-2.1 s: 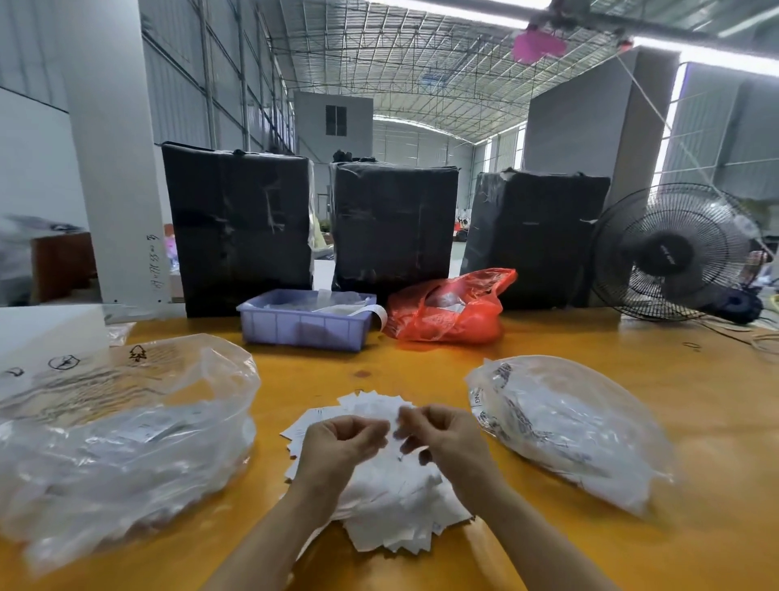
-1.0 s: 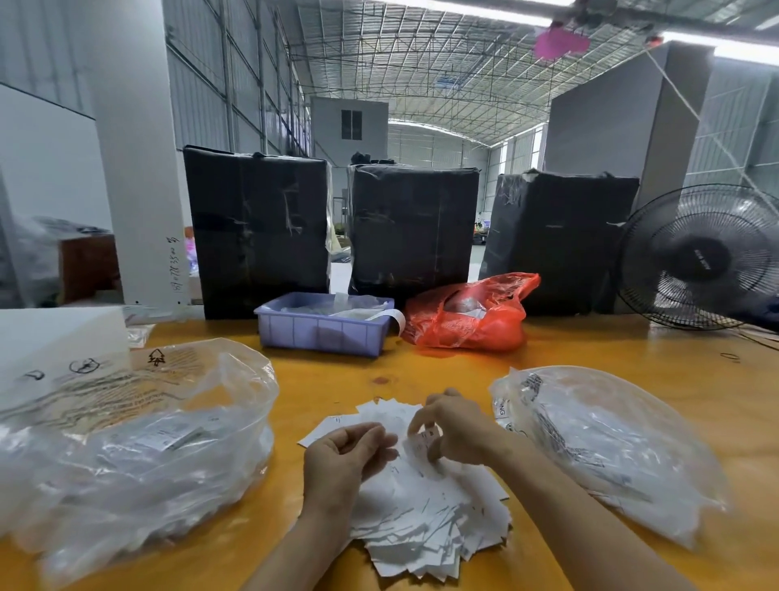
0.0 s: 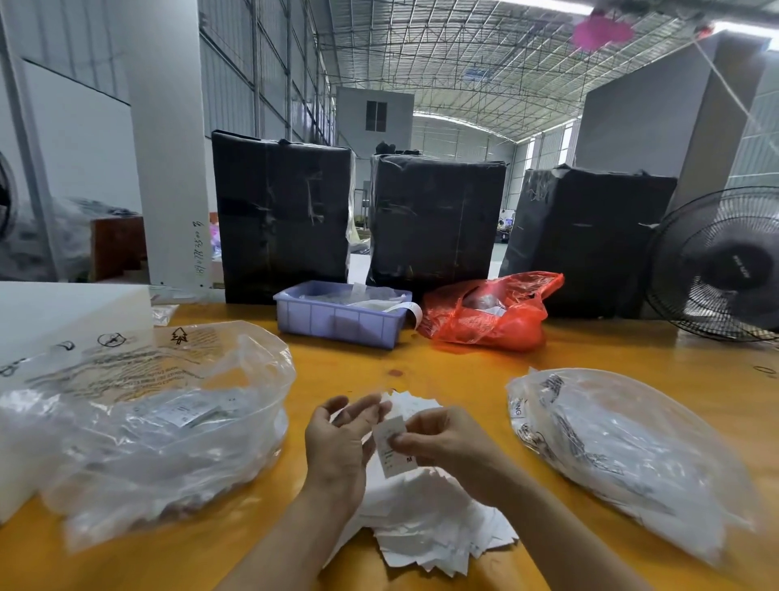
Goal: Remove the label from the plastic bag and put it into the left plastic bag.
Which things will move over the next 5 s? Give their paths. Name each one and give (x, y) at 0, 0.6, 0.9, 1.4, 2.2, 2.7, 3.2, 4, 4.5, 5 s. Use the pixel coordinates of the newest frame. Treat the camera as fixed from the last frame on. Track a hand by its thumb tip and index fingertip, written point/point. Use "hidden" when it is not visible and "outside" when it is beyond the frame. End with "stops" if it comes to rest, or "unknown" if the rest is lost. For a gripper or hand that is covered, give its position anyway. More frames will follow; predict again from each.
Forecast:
white printed label: (393, 446) (439, 446) (447, 381) (431, 393) (423, 404) (418, 422) (393, 436) (400, 434) (181, 381) hidden
small clear plastic sleeve: (379, 419) (415, 444) (415, 430) (413, 426) (403, 426) (406, 430) (391, 438) (399, 433) (180, 378) hidden
left hand: (378, 407)/(352, 395) (430, 445)/(431, 439) (412, 428)/(408, 424) (409, 423)/(406, 417) (402, 419)/(398, 415) (399, 415)/(402, 415) (388, 403)/(393, 410) (400, 434)/(393, 437) (170, 368)/(158, 369) (163, 371)/(148, 370)
right hand: (389, 442)/(391, 444) (433, 435)/(443, 442) (443, 378)/(447, 384) (422, 399)/(428, 390) (414, 409)/(423, 404) (424, 401)/(415, 397) (383, 446)/(376, 417) (413, 412)/(413, 410) (471, 359)/(471, 350) (633, 430)/(640, 424)

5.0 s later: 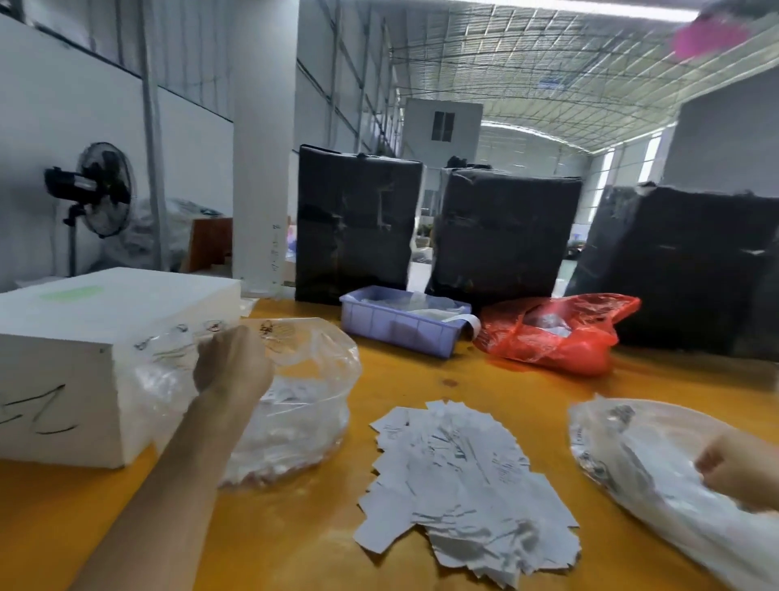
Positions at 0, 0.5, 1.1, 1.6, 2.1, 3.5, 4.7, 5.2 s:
white printed label: hidden hidden hidden hidden (514, 461) (493, 411) stops
small clear plastic sleeve: hidden hidden (507, 442) (454, 430) (456, 435) (476, 436) stops
left hand: (260, 355)/(248, 353) (467, 433)/(476, 431) (530, 436)/(511, 432) (454, 423)/(448, 424) (459, 434)/(444, 421) (478, 430)/(476, 432) (468, 422)/(474, 428) (472, 428)/(478, 433)
right hand: (725, 479)/(735, 474) (700, 476)/(716, 504) (494, 473)/(496, 475) (527, 424)/(514, 415) (517, 471)/(498, 428) (489, 405)/(496, 406) stops

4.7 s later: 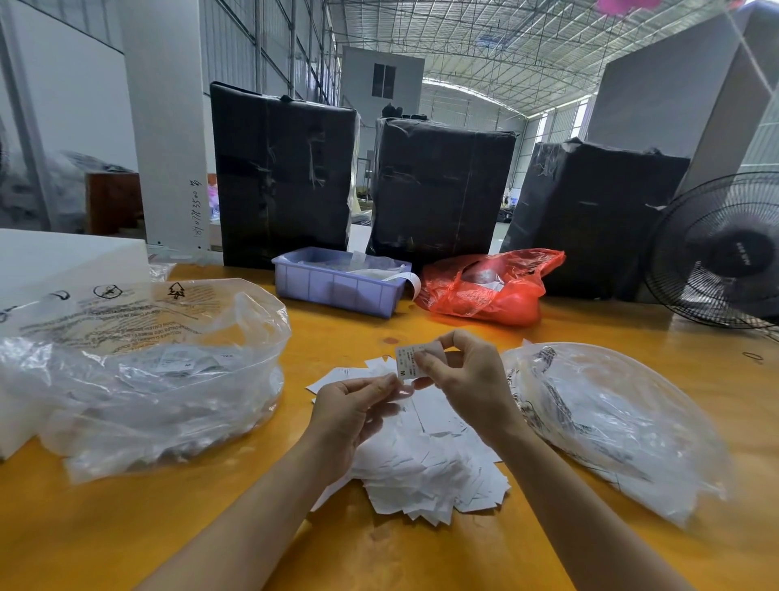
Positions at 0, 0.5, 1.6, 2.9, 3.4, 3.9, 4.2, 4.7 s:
white printed label: (419, 361) (419, 360) (410, 405) (402, 390) (177, 322) hidden hidden hidden
small clear plastic sleeve: (398, 386) (400, 387) (403, 408) (401, 392) (178, 320) hidden hidden hidden
left hand: (397, 375)/(403, 380) (400, 380)/(407, 384) (407, 388)/(411, 396) (395, 393)/(393, 395) (159, 321)/(163, 321) (185, 306)/(178, 312) (316, 324)/(316, 308) (412, 347)/(426, 387)
right hand: (416, 353)/(425, 355) (416, 352)/(423, 355) (411, 390)/(403, 393) (417, 375)/(425, 364) (546, 332)/(543, 323) (578, 438)/(585, 425) (600, 387)/(613, 409) (423, 379)/(428, 353)

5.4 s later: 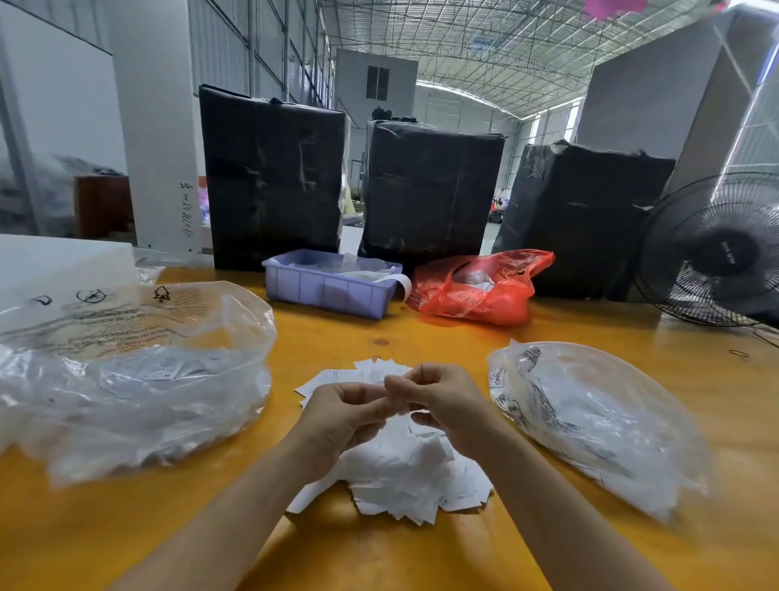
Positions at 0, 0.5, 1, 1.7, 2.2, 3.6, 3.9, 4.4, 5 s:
white printed label: hidden hidden (425, 418) (402, 372) (415, 363) (413, 370) (413, 376) (407, 395) (388, 412)
small clear plastic sleeve: (387, 392) (362, 370) (359, 378) (378, 396) (391, 401) (390, 398) (390, 397) (390, 405) (385, 415)
left hand: (402, 405)/(405, 399) (351, 365)/(353, 364) (359, 373)/(353, 374) (376, 384)/(377, 388) (394, 396)/(392, 397) (387, 392)/(391, 397) (385, 392)/(389, 393) (392, 398)/(392, 409) (386, 378)/(399, 407)
right hand: (379, 378)/(396, 391) (388, 392)/(393, 401) (437, 427)/(407, 401) (424, 370)/(424, 362) (412, 363)/(414, 354) (412, 373)/(420, 370) (411, 377)/(416, 375) (401, 406)/(407, 392) (406, 387)/(394, 374)

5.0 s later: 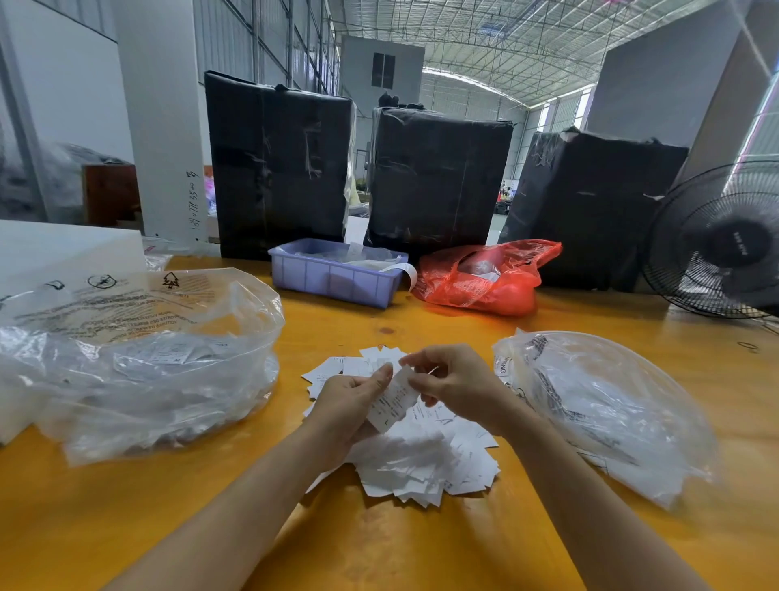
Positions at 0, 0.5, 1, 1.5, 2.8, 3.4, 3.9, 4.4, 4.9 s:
white printed label: (394, 397) (411, 354) (408, 357) (410, 355) (386, 407) (396, 385) (389, 387) (391, 394) (396, 371)
small clear plastic sleeve: (391, 401) (391, 384) (391, 383) (389, 381) (384, 409) (392, 389) (387, 391) (390, 395) (395, 370)
left hand: (392, 364)/(405, 393) (390, 378)/(395, 383) (392, 375)/(392, 376) (387, 374)/(388, 374) (394, 373)/(399, 393) (392, 350)/(411, 366) (387, 344)/(401, 357) (385, 360)/(388, 371) (391, 372)/(384, 380)
right hand: (412, 373)/(400, 361) (433, 348)/(436, 349) (433, 352)/(435, 354) (434, 349)/(437, 352) (395, 399)/(394, 385) (411, 365)/(406, 368) (389, 380)/(385, 365) (391, 384)/(387, 358) (414, 360)/(410, 358)

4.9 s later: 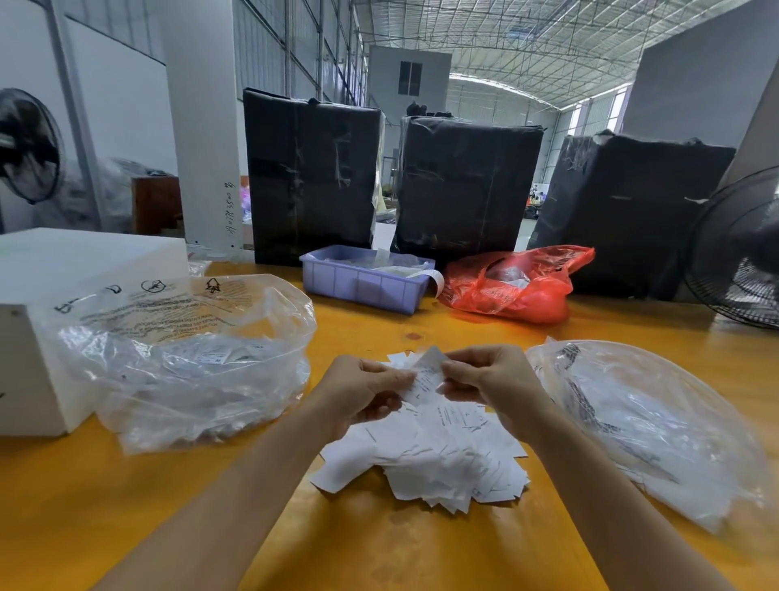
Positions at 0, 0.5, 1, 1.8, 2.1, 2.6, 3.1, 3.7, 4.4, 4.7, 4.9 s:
white printed label: (424, 377) (223, 291) hidden hidden hidden hidden hidden hidden hidden hidden hidden
small clear plastic sleeve: (422, 375) (226, 289) hidden hidden hidden hidden hidden hidden hidden hidden hidden
white printed label: hidden hidden hidden hidden hidden hidden hidden hidden (456, 413) (459, 379) (462, 367)
small clear plastic sleeve: hidden hidden hidden (612, 375) (598, 326) (422, 361) (415, 375) (406, 378) (415, 386) (408, 369) (412, 376)
left hand: (418, 377)/(412, 385) (219, 296)/(222, 299) (199, 309)/(195, 313) (419, 401)/(430, 402) (421, 400)/(433, 399) (437, 372)/(441, 372) (408, 368)/(413, 372) (402, 366)/(403, 373) (417, 386)/(410, 382) (412, 365)/(401, 369) (410, 372)/(404, 371)
right hand: (441, 365)/(437, 364) (517, 320)/(511, 312) (591, 429)/(606, 419) (619, 389)/(621, 376) (614, 328)/(629, 318) (426, 374)/(432, 356) (469, 353)/(474, 335) (659, 377)/(646, 380) (458, 413)/(450, 398) (468, 379)/(466, 372) (474, 378)/(454, 374)

